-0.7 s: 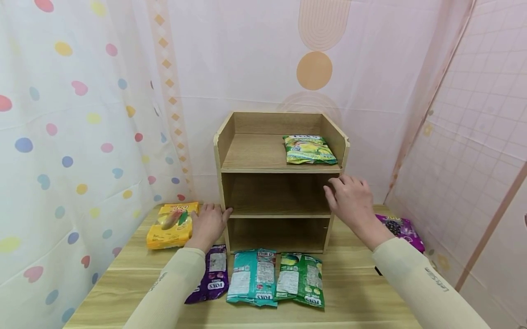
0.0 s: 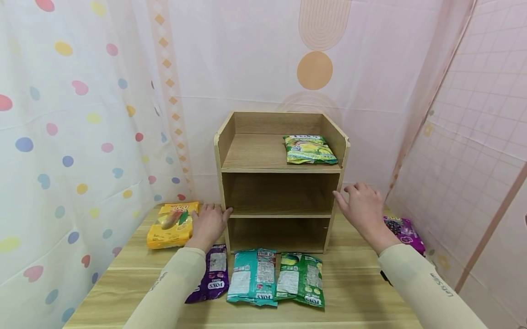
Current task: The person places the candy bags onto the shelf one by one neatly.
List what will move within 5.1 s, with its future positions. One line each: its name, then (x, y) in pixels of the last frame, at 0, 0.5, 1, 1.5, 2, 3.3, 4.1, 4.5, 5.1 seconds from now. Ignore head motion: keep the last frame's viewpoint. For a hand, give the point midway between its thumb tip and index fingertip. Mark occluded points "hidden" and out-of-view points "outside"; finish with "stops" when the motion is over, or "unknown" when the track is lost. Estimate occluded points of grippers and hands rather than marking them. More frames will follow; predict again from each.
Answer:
purple Fox's berries candy bag: (208, 275) (208, 275) (208, 275) (208, 275) (208, 275) (202, 270) (194, 242) (212, 247) (203, 268)
left hand: (216, 211) (216, 211) (215, 210) (210, 214) (189, 240) (178, 252) (184, 229) (197, 251) (197, 250)
right hand: (327, 192) (322, 202) (318, 210) (318, 212) stops

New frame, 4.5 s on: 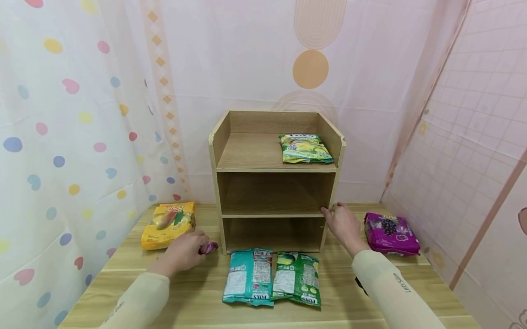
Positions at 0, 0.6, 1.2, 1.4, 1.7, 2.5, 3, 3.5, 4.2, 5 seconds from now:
purple Fox's berries candy bag: (207, 248) (198, 269) (191, 268) (191, 269) (194, 272) (197, 271) (198, 270) (196, 266) (193, 233) (183, 211)
left hand: (192, 252) (193, 250) (205, 263) (201, 269) (199, 275) (174, 266) (175, 266) (176, 258) (169, 228) (156, 205)

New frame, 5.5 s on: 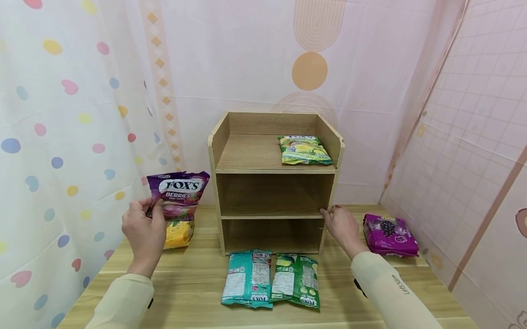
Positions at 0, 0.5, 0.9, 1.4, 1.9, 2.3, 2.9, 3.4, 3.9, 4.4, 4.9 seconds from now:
purple Fox's berries candy bag: (176, 197) (187, 187) (219, 184) (240, 160) (246, 156) (246, 162) (241, 163) (241, 158) (244, 153) stops
left hand: (146, 200) (154, 191) (184, 185) (207, 159) (220, 146) (229, 158) (233, 184) (234, 178) (243, 179) (246, 177) (245, 182)

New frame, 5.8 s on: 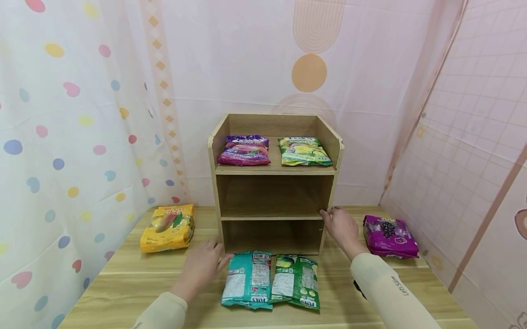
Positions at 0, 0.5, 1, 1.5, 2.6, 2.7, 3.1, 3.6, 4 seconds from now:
teal Fox's candy bag: (247, 281) (247, 281) (247, 281) (225, 273) (199, 281) (199, 281) (204, 282) (201, 277) (200, 277)
left hand: (217, 251) (221, 274) (218, 270) (209, 253) (187, 246) (188, 254) (199, 275) (193, 264) (182, 266)

